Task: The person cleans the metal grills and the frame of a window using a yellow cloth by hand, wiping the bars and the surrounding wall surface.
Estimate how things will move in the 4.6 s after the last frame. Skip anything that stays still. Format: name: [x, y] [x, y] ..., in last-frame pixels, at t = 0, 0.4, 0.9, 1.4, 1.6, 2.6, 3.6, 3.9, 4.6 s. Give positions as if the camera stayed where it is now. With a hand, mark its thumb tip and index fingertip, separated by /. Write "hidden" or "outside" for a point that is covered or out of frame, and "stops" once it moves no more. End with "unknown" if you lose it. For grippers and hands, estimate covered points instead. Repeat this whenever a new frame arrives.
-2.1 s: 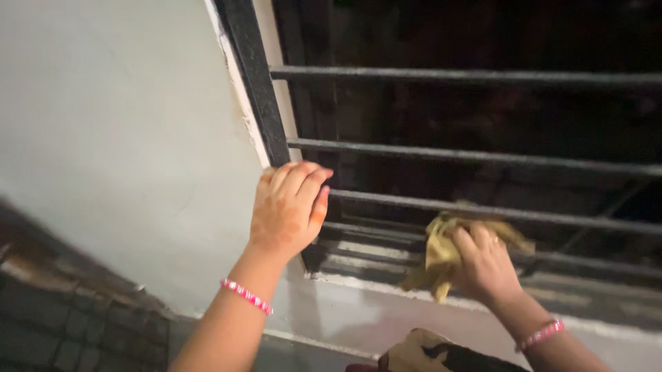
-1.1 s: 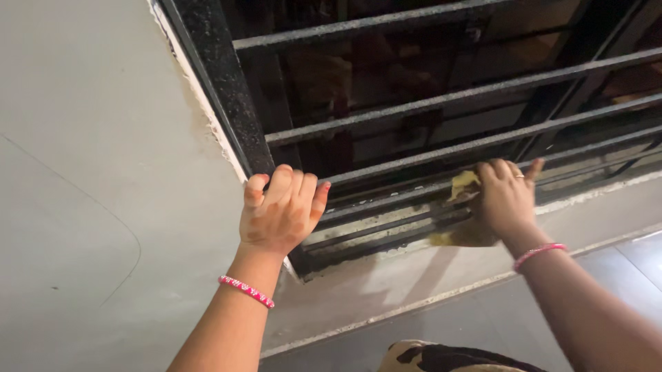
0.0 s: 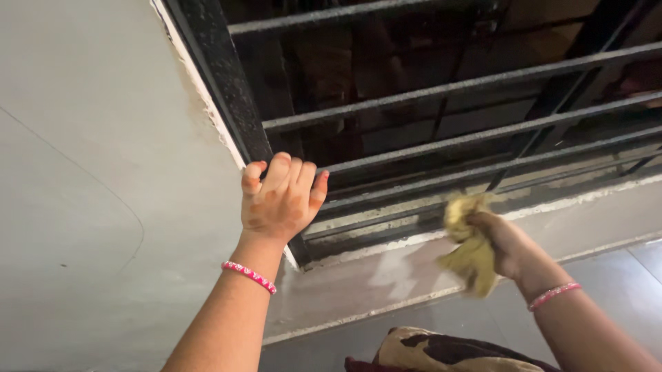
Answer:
yellow cloth: [469, 243] [385, 227] [352, 239] [426, 220] [373, 234] [346, 248] [436, 242] [418, 236] [351, 245]
right hand: [477, 212]/[463, 216] [392, 219]/[393, 203] [334, 245]/[327, 232] [416, 235]/[420, 218] [362, 243]/[349, 225] [370, 239]/[360, 221] [432, 243]/[429, 223] [406, 253]/[397, 234] [343, 265]/[336, 259]

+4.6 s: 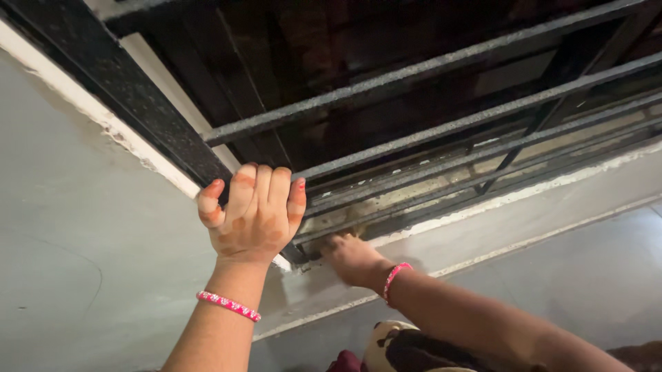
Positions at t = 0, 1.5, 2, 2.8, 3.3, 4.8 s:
yellow cloth: [350, 236] [364, 223] [468, 190] [451, 191] [487, 152] [431, 174]
right hand: [342, 259]/[335, 252] [336, 247]/[313, 232] [449, 203]/[456, 183] [478, 198]/[455, 176] [489, 165]/[484, 142] [448, 182]/[436, 165]

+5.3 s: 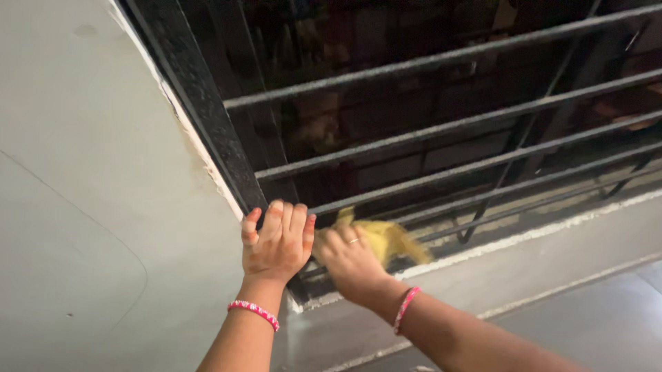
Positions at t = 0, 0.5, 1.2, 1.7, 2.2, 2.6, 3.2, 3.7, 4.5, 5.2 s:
yellow cloth: [374, 238] [484, 205] [340, 204] [481, 165] [338, 213] [475, 162] [501, 106] [443, 127] [380, 143] [560, 6]
left hand: [308, 212]/[299, 213] [286, 203]/[289, 186] [236, 197]/[258, 169] [237, 195]/[259, 173] [233, 198]/[256, 172] [238, 202]/[254, 176] [184, 114]/[188, 70] [184, 114]/[184, 79] [189, 122]/[185, 92] outside
right hand: [343, 261]/[325, 232] [501, 195]/[492, 179] [337, 233]/[322, 207] [486, 169]/[486, 158] [290, 236]/[279, 211] [491, 186]/[480, 146] [472, 141]/[481, 118] [449, 138]/[454, 120] [385, 155]/[373, 147] [587, 14]/outside

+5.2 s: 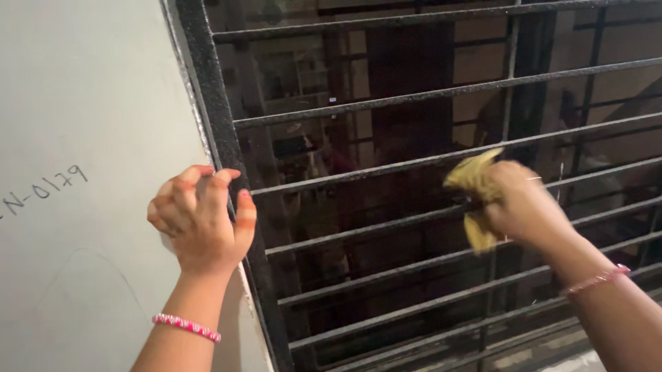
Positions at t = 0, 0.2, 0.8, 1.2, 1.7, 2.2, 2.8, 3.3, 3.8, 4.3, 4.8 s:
yellow cloth: [476, 191] [473, 202] [394, 227] [484, 222] [407, 229] [392, 237] [425, 208] [481, 159] [390, 181] [499, 162] [400, 183]
left hand: [242, 192]/[235, 179] [241, 189]/[236, 178] [223, 199]/[238, 180] [228, 200]/[240, 182] [224, 205]/[237, 188] [225, 215]/[233, 199] [227, 218]/[231, 204] [227, 157]/[222, 141] [212, 165]/[221, 148] [210, 168]/[214, 159] [210, 170]/[214, 161]
right hand: [492, 196]/[488, 182] [459, 213]/[470, 201] [403, 234]/[397, 224] [417, 224]/[425, 214] [377, 240]/[389, 227] [326, 251]/[333, 237] [440, 225]/[406, 194] [492, 162]/[479, 133] [334, 199]/[308, 172] [434, 169]/[442, 148] [366, 188]/[354, 173]

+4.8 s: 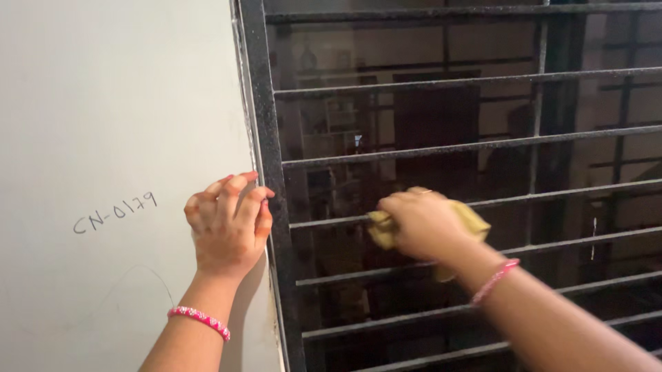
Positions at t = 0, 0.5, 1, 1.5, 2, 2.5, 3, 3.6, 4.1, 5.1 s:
yellow cloth: [429, 227] [429, 221] [429, 224] [518, 146] [421, 160] [512, 170] [373, 172] [517, 166] [362, 171] [545, 100]
left hand: [261, 203]/[266, 196] [259, 201]/[265, 193] [261, 203]/[264, 193] [271, 114]/[264, 95] [257, 119]/[261, 98] [252, 137]/[258, 107] [251, 139]/[258, 106] [252, 139]/[259, 105] [249, 140]/[253, 106] [250, 70]/[239, 40]
right hand: [397, 230]/[386, 215] [355, 232]/[369, 216] [397, 240]/[371, 205] [524, 129]/[513, 109] [375, 174]/[369, 158] [482, 155]/[480, 149] [332, 189]/[313, 161] [467, 130]/[467, 138] [293, 189]/[287, 153] [490, 67]/[492, 82]

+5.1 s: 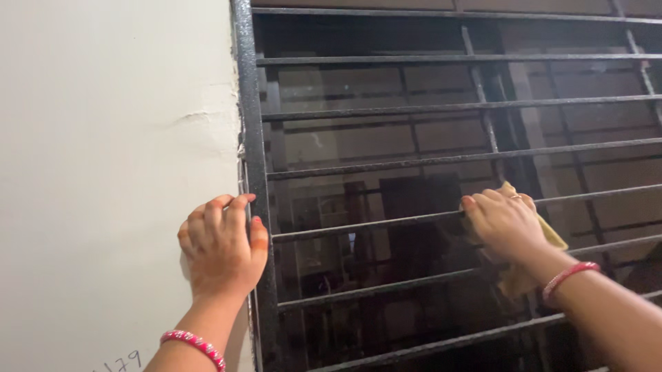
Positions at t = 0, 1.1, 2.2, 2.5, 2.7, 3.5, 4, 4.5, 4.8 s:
yellow cloth: [522, 232] [458, 241] [478, 156] [461, 176] [417, 174] [476, 167] [360, 186] [496, 186] [453, 110]
left hand: [255, 223]/[247, 200] [247, 229]/[245, 204] [251, 169]/[235, 145] [250, 169]/[234, 144] [250, 169]/[234, 144] [241, 170]/[233, 145] [242, 166]/[231, 145] [239, 126]/[229, 110] [240, 118]/[223, 101]
right hand: [467, 205]/[471, 215] [380, 230]/[387, 227] [472, 140]/[471, 132] [430, 143]/[441, 169] [358, 178]/[362, 175] [433, 166]/[433, 158] [333, 195]/[307, 163] [466, 158]/[469, 144] [456, 89]/[458, 88]

